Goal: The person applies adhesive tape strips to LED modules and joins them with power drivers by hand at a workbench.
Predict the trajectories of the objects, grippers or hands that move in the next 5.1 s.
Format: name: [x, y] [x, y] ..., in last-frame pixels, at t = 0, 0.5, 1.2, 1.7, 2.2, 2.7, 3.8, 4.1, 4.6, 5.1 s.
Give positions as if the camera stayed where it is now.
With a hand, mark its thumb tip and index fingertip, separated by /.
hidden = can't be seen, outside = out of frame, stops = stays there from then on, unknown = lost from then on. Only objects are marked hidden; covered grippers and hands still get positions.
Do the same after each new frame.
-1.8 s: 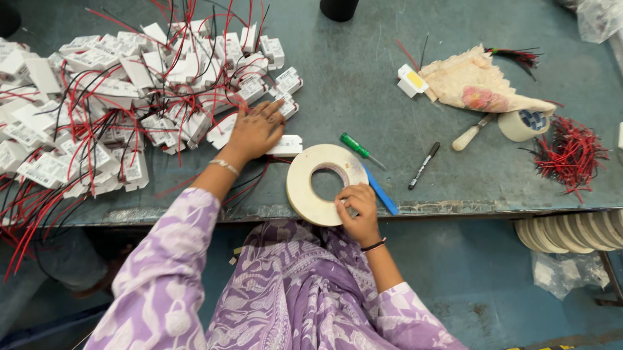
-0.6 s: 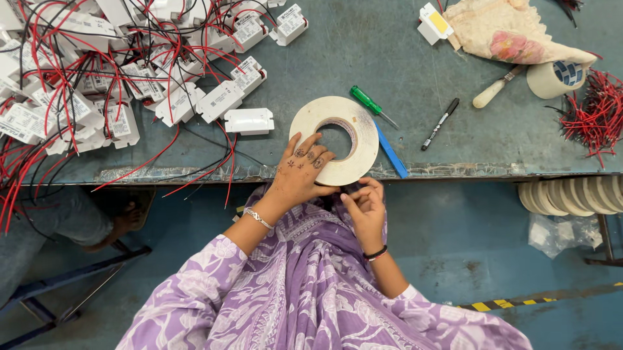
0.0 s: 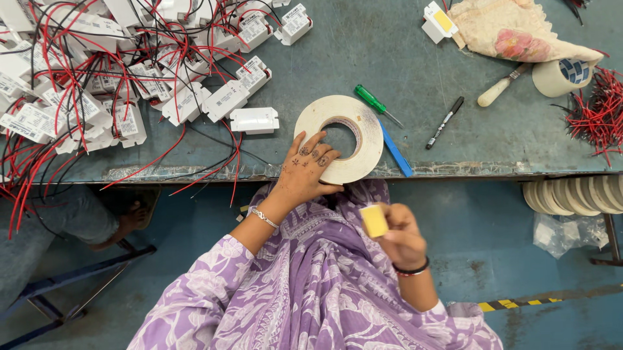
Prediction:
large cream tape roll: [339, 139] [343, 139] [343, 139] [343, 139] [343, 139] [343, 139] [322, 142] stops
white LED driver with wires: [254, 121] [264, 124] [311, 219] [317, 222] [319, 226] [410, 15] hidden hidden hidden hidden
yellow tape strip: [374, 221] [369, 154] [316, 230] [316, 224] [316, 227] [412, 11] hidden hidden hidden hidden
yellow tape strip: hidden hidden hidden hidden hidden hidden [340, 194] [341, 186] [337, 195] [354, 212]
left hand: [341, 192]/[341, 152] [269, 136]/[260, 109] [314, 231]/[322, 204] [314, 236]/[324, 208] [310, 218]/[317, 211] [293, 168]/[291, 143] [326, 191]/[330, 159] [323, 190]/[329, 158] [321, 189]/[328, 161] [287, 144]/[269, 103]
right hand: [390, 235]/[398, 228] [362, 205]/[373, 180] [323, 238]/[327, 224] [329, 226]/[346, 201] [325, 228]/[311, 213] [382, 168]/[387, 149] [351, 199]/[361, 204] [370, 189]/[378, 191] [347, 202]/[354, 204] [375, 212]/[378, 211]

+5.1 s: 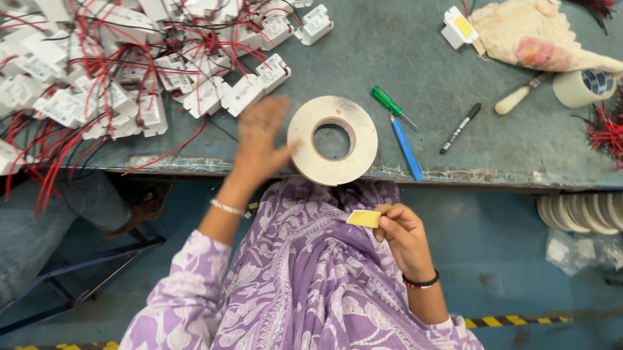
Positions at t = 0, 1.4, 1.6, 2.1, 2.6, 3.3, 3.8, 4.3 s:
white LED driver with wires: [242, 94] [343, 216] [351, 217] [436, 106] [447, 46] stops
white LED driver with wires: [272, 73] [272, 73] [272, 73] [272, 73] [272, 73] [272, 73] [272, 73] [281, 64]
yellow tape strip: [364, 219] [340, 219] [349, 222] [439, 102] [451, 43] stops
yellow tape strip: hidden hidden hidden hidden hidden [344, 191] [390, 194] [372, 201]
left hand: [300, 144]/[285, 101] [336, 231]/[339, 203] [339, 238]/[344, 209] [309, 186]/[307, 164] [309, 182]/[315, 148] [333, 190]/[321, 161] [333, 194]/[324, 159] [280, 76]/[288, 49]
right hand: [385, 220]/[388, 218] [348, 220]/[370, 214] [350, 224]/[356, 199] [438, 133]/[422, 124] [345, 211]/[353, 190] [349, 199]/[358, 201] [401, 202]/[412, 206] [383, 209]/[394, 213]

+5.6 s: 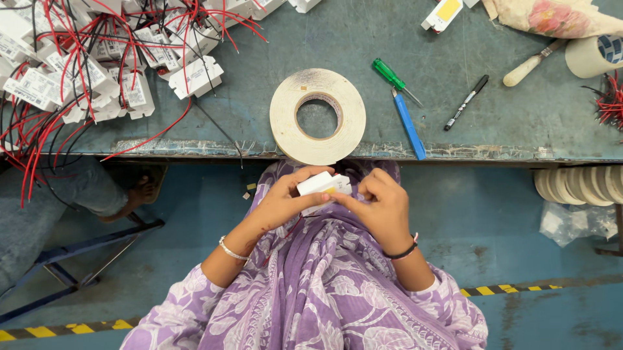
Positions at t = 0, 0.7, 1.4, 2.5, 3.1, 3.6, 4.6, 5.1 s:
white LED driver with wires: [323, 187] [428, 64] outside stops
white LED driver with wires: [196, 77] [196, 77] [196, 77] [196, 69] [224, 104] [333, 151] [329, 152] [331, 159]
yellow tape strip: [329, 192] [430, 59] hidden hidden hidden hidden hidden hidden
yellow tape strip: hidden hidden hidden [366, 167] [356, 175] [346, 170] [326, 154] [322, 157]
left hand: [328, 198]/[334, 173] [297, 169]/[290, 132] [319, 165]/[322, 130] [220, 95]/[191, 58] [231, 122]/[217, 91] [326, 167]/[324, 139] [326, 172]/[326, 137] [318, 176]/[318, 133]
right hand: [340, 197]/[366, 201] [435, 98]/[423, 82] [329, 195]/[329, 190] [379, 180]/[389, 183] [371, 185]/[380, 188] [363, 178]/[373, 182] [334, 152]/[346, 157] [331, 162]/[329, 141]

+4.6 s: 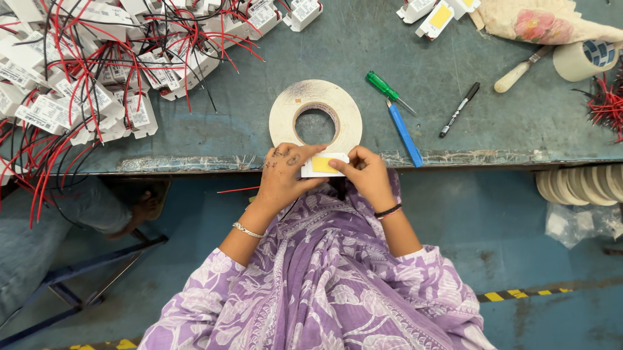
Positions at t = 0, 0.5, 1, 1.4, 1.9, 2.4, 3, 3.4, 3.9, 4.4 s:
white LED driver with wires: [324, 165] [325, 171] [394, 39] stops
white LED driver with wires: [304, 13] [304, 13] [304, 13] [304, 13] [304, 13] [304, 13] [311, 26] [294, 212] [325, 207] [328, 210]
yellow tape strip: [324, 164] [322, 169] [358, 103] [394, 38] stops
yellow tape strip: hidden hidden hidden hidden [333, 176] [403, 168] [412, 177] [367, 188] [329, 227] [334, 215]
left hand: [324, 182]/[323, 148] [317, 187]/[315, 144] [309, 185]/[308, 134] [326, 172]/[315, 142] [320, 174]/[317, 147] [324, 130]/[319, 94] [314, 40]/[307, 5] [284, 180]/[304, 189] [310, 189]/[323, 193] [322, 207]/[326, 198]
right hand: [332, 161]/[344, 166] [329, 172]/[327, 152] [393, 129]/[395, 117] [324, 205]/[329, 182] [336, 186]/[348, 189] [411, 182]/[421, 185] [409, 194]/[421, 196] [378, 202]/[394, 201] [343, 235]/[363, 235] [340, 217]/[360, 228]

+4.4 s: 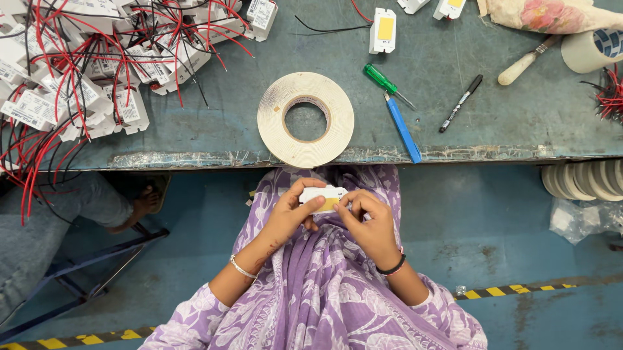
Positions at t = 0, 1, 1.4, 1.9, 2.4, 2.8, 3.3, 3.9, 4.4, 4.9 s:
large cream tape roll: [306, 120] [306, 120] [306, 120] [316, 120] [319, 108] [318, 112] [320, 114] [323, 114] stops
white LED driver with wires: [323, 199] [440, 42] [447, 3] stops
yellow tape strip: [328, 204] [448, 37] [450, 0] stops
yellow tape strip: hidden hidden hidden hidden hidden hidden hidden hidden [351, 170] [380, 175]
left hand: [320, 199]/[323, 189] [283, 171]/[291, 156] [304, 170]/[311, 146] [334, 149]/[339, 106] [301, 169]/[314, 116] [292, 162]/[304, 121] [305, 164]/[306, 132] [329, 169]/[331, 130] [325, 168]/[333, 132] [242, 76]/[219, 37]
right hand: [338, 209]/[357, 220] [439, 107]/[430, 87] [345, 201]/[340, 189] [348, 170]/[374, 117] [345, 191]/[346, 175] [417, 297]/[436, 296] [352, 162]/[390, 115] [337, 189]/[346, 174] [365, 177]/[375, 176] [395, 186]/[405, 181]

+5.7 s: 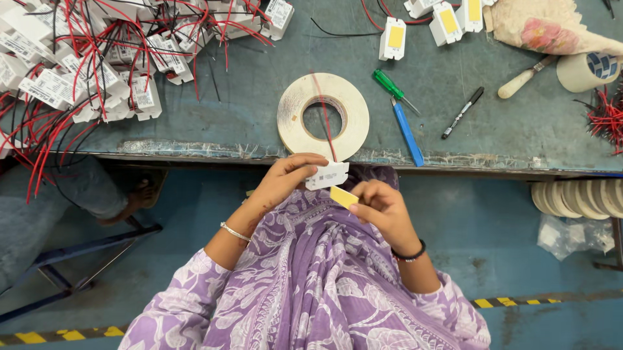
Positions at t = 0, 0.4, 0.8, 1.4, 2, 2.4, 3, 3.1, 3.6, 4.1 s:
white LED driver with wires: [327, 176] [328, 176] [332, 178] [329, 177] [388, 117] [419, 23] stops
yellow tape strip: [344, 197] [329, 185] [332, 179] [330, 178] [391, 115] [422, 21] stops
left hand: [315, 169]/[325, 163] [313, 168]/[325, 162] [316, 170]/[327, 165] [322, 179]/[325, 164] [304, 163]/[303, 151] [299, 158]/[301, 149] [195, 133]/[196, 132] [189, 141]/[191, 140] [84, 169]/[88, 167] [58, 196]/[64, 191]
right hand: [354, 209]/[368, 204] [339, 192]/[351, 188] [342, 181]/[361, 187] [341, 181]/[346, 169] [407, 118]/[391, 112] [362, 160]/[362, 155] [318, 203]/[316, 203] stops

